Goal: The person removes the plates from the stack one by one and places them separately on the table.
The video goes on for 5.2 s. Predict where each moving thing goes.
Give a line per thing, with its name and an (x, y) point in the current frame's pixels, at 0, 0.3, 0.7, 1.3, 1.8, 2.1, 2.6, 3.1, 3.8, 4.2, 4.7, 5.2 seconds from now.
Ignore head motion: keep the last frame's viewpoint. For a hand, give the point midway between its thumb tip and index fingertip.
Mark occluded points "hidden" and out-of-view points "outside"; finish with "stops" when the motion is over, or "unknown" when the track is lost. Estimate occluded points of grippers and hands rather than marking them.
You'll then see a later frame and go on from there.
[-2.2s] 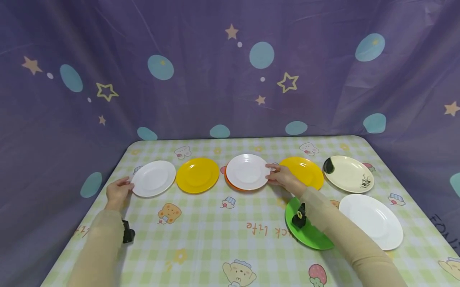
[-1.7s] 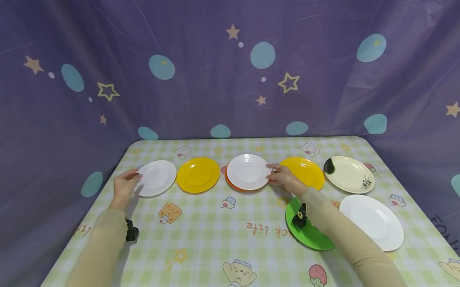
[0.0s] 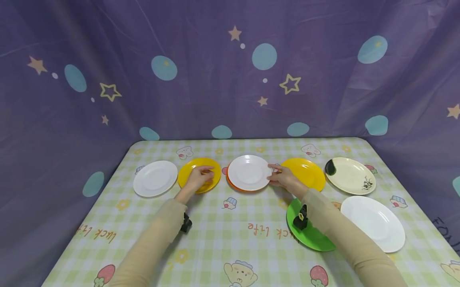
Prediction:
white plate: (249, 172) (249, 172) (249, 172) (248, 172) (247, 172) (246, 172) (245, 173) (243, 173) (241, 175) (238, 175) (233, 178) (225, 181)
left hand: (208, 172) (214, 173) (219, 172) (223, 173) (223, 173) (223, 173) (220, 172) (218, 172) (216, 173) (212, 173) (207, 175) (198, 176)

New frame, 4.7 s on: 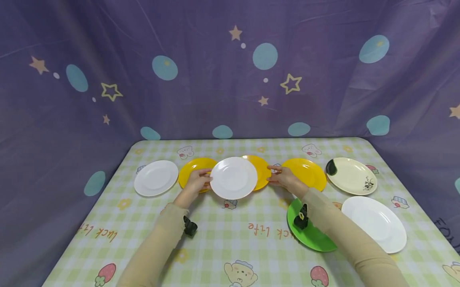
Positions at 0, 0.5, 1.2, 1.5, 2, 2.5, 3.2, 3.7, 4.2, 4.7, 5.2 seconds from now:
white plate: (234, 178) (225, 181) (208, 187) (201, 189) (192, 195) (181, 200) (165, 210) (156, 214) (145, 222) (141, 225) (140, 225)
left hand: (207, 174) (199, 176) (181, 180) (175, 182) (166, 186) (156, 190) (140, 198) (133, 202) (121, 210) (117, 214) (116, 215)

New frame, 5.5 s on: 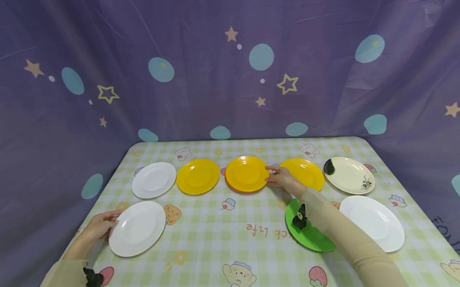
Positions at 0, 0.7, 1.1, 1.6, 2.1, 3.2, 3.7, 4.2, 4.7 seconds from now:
left hand: (114, 218) (120, 200) (134, 194) (154, 187) (175, 183) (212, 178) (218, 176) (224, 173) (222, 174)

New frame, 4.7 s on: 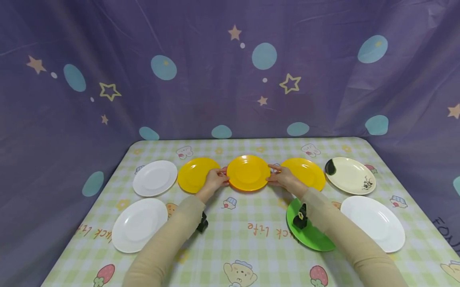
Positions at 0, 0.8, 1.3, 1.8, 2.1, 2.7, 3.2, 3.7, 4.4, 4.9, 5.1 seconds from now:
yellow plate: (248, 172) (245, 174) (244, 175) (243, 177) (243, 179) (237, 184) (232, 189) (226, 194) (215, 205) (205, 212) (202, 213)
left hand: (223, 173) (222, 175) (220, 175) (217, 175) (218, 175) (211, 178) (207, 179) (202, 180) (194, 187) (186, 191) (184, 193)

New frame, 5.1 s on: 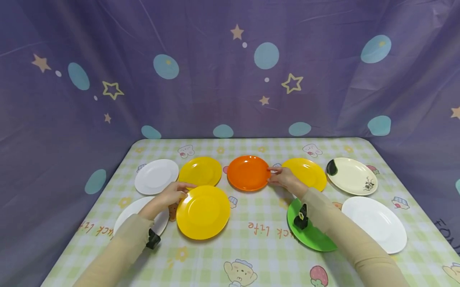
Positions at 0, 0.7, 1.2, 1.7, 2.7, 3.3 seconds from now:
yellow plate: (203, 212) (196, 217) stops

